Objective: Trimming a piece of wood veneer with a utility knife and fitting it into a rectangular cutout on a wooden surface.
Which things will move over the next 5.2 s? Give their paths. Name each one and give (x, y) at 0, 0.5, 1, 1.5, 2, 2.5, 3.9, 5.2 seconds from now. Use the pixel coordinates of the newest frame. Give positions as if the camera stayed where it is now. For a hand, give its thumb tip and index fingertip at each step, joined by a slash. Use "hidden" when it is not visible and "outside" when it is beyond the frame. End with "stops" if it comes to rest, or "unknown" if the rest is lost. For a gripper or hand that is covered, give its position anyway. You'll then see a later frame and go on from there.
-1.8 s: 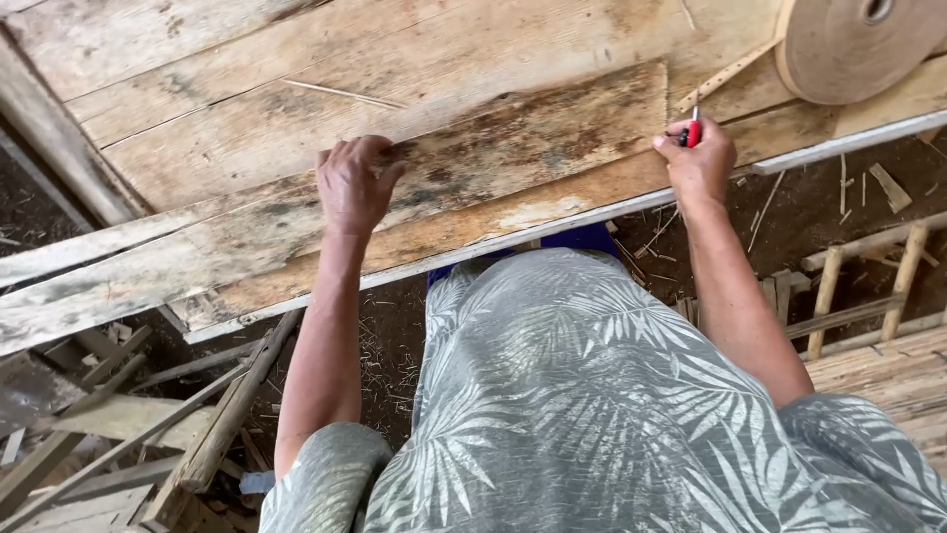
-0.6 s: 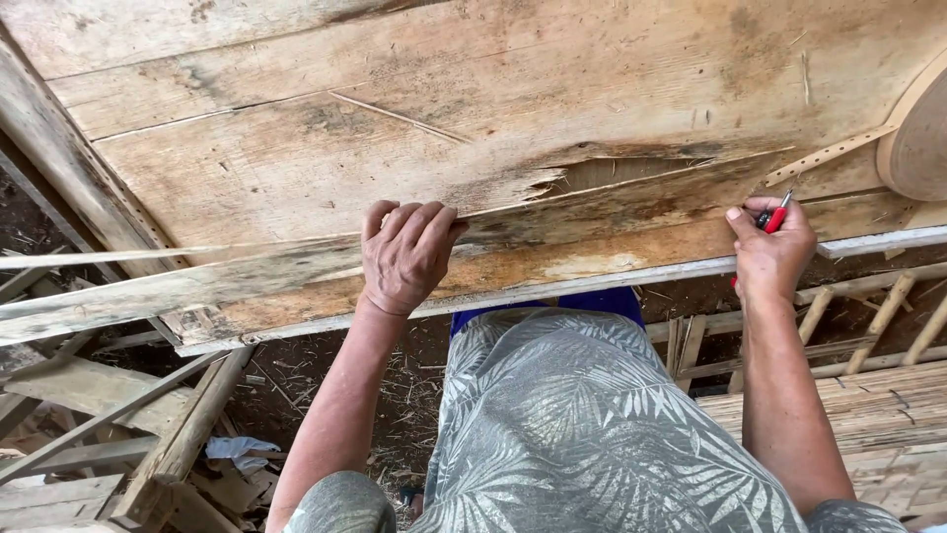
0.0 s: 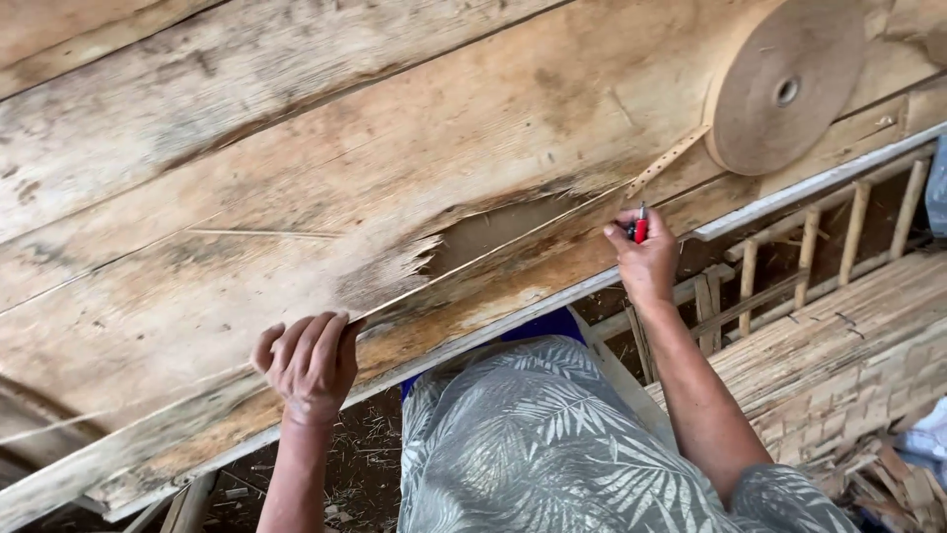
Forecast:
red utility knife: (639, 228) (642, 233) (651, 222) (646, 216) (647, 215) (645, 213) (649, 221) (539, 345)
short rectangular veneer piece: (503, 259) (499, 234) (504, 234) (500, 226) (499, 225) (501, 221) (513, 222) (509, 236)
long split veneer strip: (163, 415) (192, 387) (206, 397) (184, 424) (170, 475) (143, 494) (76, 428) outside
left hand: (359, 321)/(349, 314) (357, 290)/(337, 279) (348, 289)/(339, 276) (346, 265)/(342, 253) (349, 276)/(344, 255) (347, 275)/(339, 247) (369, 270)/(354, 256) (397, 289)/(365, 243)
right hand: (608, 228)/(622, 217) (615, 231)/(621, 220) (618, 223)/(625, 214) (616, 220)/(619, 210) (616, 220)/(620, 209) (615, 220)/(618, 208) (616, 221)/(622, 210) (520, 356)/(530, 314)

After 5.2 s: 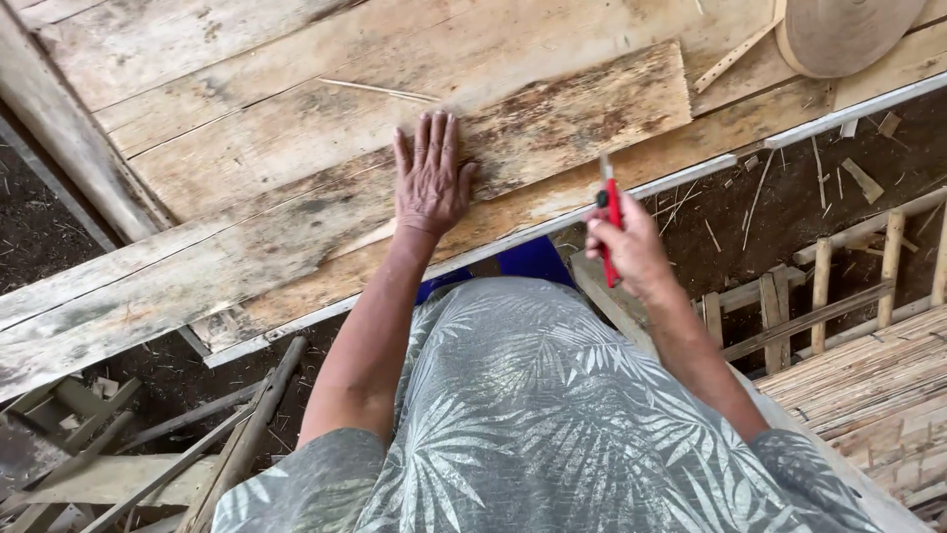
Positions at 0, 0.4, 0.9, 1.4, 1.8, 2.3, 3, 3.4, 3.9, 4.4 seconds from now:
red utility knife: (610, 215) (502, 166) (489, 156) (495, 175) (504, 206) (509, 223) (491, 160) (486, 147) (495, 184) (501, 208)
left hand: (478, 165)/(454, 117) (467, 162)/(450, 118) (468, 164)/(452, 119) (469, 165)/(453, 121) (470, 163)/(454, 121) (471, 163)/(454, 119) (469, 165)/(452, 120) (469, 164)/(452, 119) (470, 164)/(453, 119) (486, 197)/(462, 128)
right hand: (592, 221)/(602, 188) (494, 182)/(502, 141) (487, 178)/(495, 134) (500, 198)/(505, 161) (507, 232)/(515, 196) (512, 252)/(521, 213) (496, 179)/(495, 138) (495, 177)/(496, 135) (506, 214)/(507, 175) (509, 234)/(513, 199)

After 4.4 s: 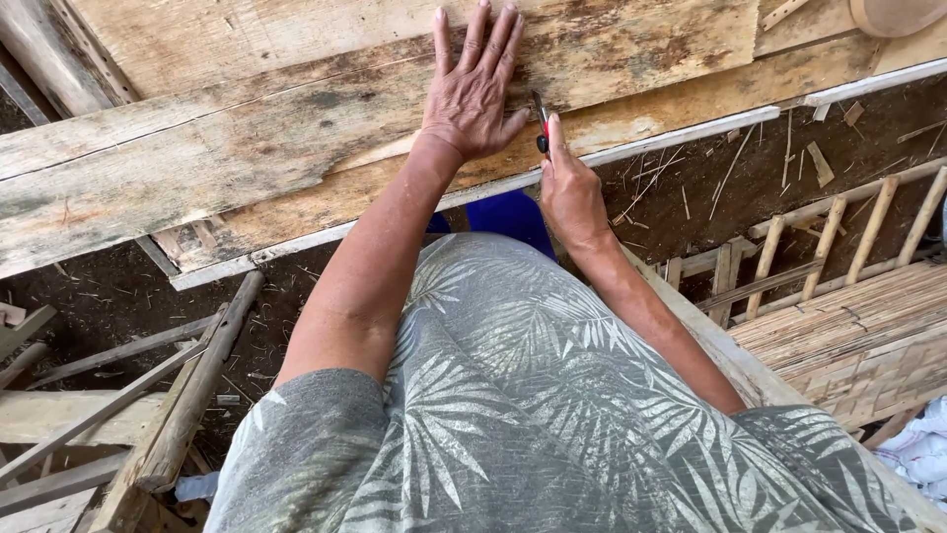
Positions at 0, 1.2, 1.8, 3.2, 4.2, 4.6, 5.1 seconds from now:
red utility knife: (543, 130) (556, 94) (540, 60) (562, 171) outside outside outside
short rectangular veneer piece: (645, 41) (645, 41) (645, 41) (645, 41) (681, 51) outside outside
long split veneer strip: (229, 148) (229, 148) (229, 148) (229, 148) (290, 141) (279, 72) (86, 10)
left hand: (538, 111)/(521, 20) (537, 115)/(515, 18) (532, 117)/(514, 19) (534, 104)/(516, 10) (521, 102)/(503, 80) (554, 59)/(558, 58) outside
right hand: (546, 162)/(560, 120) (562, 122)/(572, 77) (540, 91)/(554, 39) (554, 190)/(578, 149) outside outside outside

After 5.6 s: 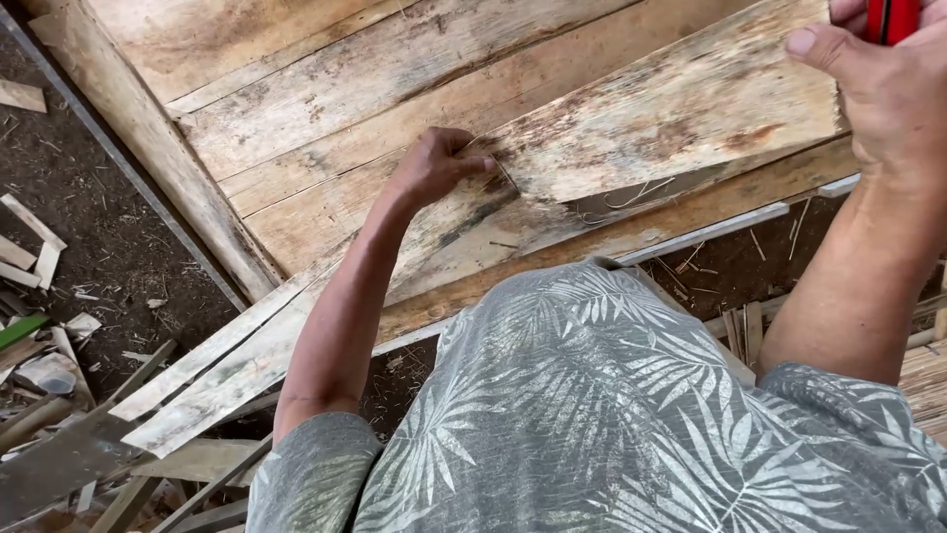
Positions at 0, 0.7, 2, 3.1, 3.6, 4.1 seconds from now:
red utility knife: (892, 19) (870, 42) (793, 51) (754, 67) (799, 90) (826, 110)
short rectangular veneer piece: (673, 111) (679, 55) (616, 96) (607, 103) (637, 98) (668, 95)
long split veneer strip: (296, 323) (277, 271) (286, 214) (108, 157) outside outside
thin wood sliver: hidden hidden (480, 96) (482, 185) stops
left hand: (495, 164)/(482, 172) (436, 90)/(440, 92) (473, 143)/(465, 162) (227, 113)/(203, 65) unknown
right hand: (790, 31)/outside (823, 25)/(847, 33) (744, 66)/(764, 68) (711, 87)/(730, 83) (754, 101)/(764, 106) (778, 115)/(792, 129)

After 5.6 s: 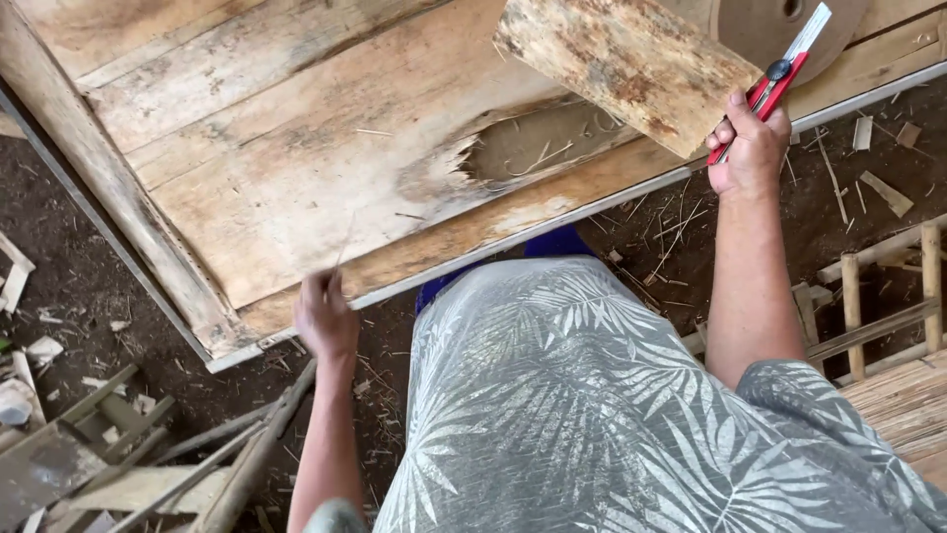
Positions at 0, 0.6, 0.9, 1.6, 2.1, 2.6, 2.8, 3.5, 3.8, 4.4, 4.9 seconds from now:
red utility knife: (772, 81) (780, 84) (736, 148) (723, 155) (712, 146) (702, 135) (700, 130) (697, 127) (695, 119) (693, 117) (710, 132)
short rectangular veneer piece: (621, 62) (649, 127) (608, 215) (608, 199) (603, 183) (597, 171) (595, 168) (596, 171) (591, 167) (590, 169) (604, 177)
left hand: (337, 271)/(339, 275) (462, 201)/(487, 183) (505, 213)/(492, 199) (532, 190)/(532, 181) (540, 183)/(534, 175) stops
right hand: (732, 90)/(745, 90) (735, 113)/(739, 104) (718, 183)/(708, 174) (693, 183)/(702, 170) (678, 169)/(689, 161) (666, 158)/(679, 153) (663, 154)/(678, 148) (661, 151)/(676, 145) (656, 143)/(672, 139) (656, 143)/(671, 138) (678, 160)/(690, 153)

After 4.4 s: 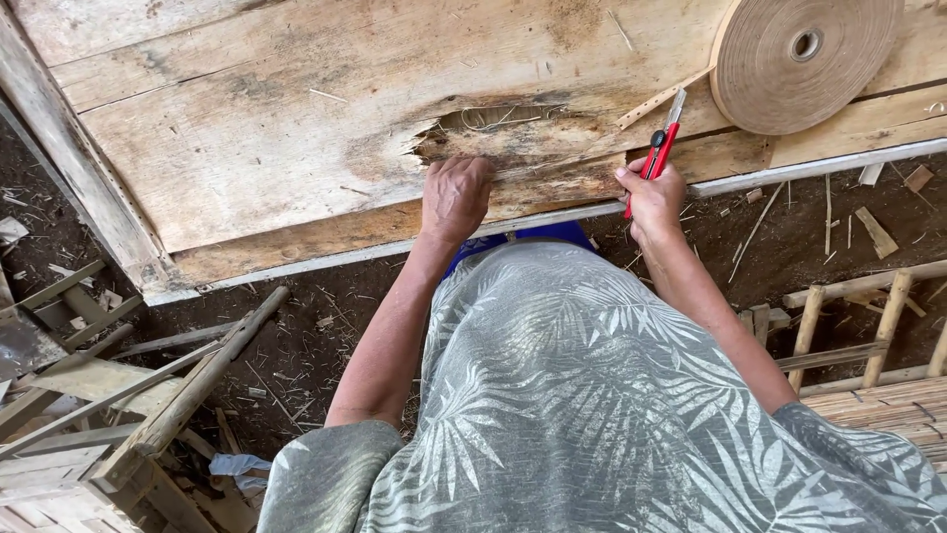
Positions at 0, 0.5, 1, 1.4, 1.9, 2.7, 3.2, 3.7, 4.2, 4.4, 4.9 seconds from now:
red utility knife: (660, 148) (674, 167) (745, 200) (661, 103) (791, 74) (851, 89) (643, 103) (646, 105) (647, 107) (647, 108) (638, 111)
short rectangular veneer piece: (545, 181) (558, 191) (598, 211) (489, 129) (464, 116) (492, 132) (509, 130) (512, 128) (523, 126) stops
roll of brown paper tape: (805, 46) (805, 46) (805, 46) (805, 46) (811, 44) outside (820, 7) stops
left hand: (487, 185)/(490, 174) (487, 188)/(489, 174) (474, 182)/(474, 169) (411, 164)/(392, 140) (391, 150)/(367, 128) (417, 161)/(383, 130) (429, 161)/(390, 125) (436, 159)/(395, 120) (348, 186)/(297, 216) (349, 190)/(294, 219) (378, 196)/(302, 203)
right hand: (617, 167)/(633, 165) (637, 189)/(650, 184) (694, 216)/(711, 211) (636, 131)/(643, 124) (746, 92)/(760, 91) (801, 93)/(819, 99) (615, 126)/(631, 114) (612, 131)/(630, 115) (610, 133)/(628, 121) (606, 136)/(628, 123) (598, 144)/(625, 122)

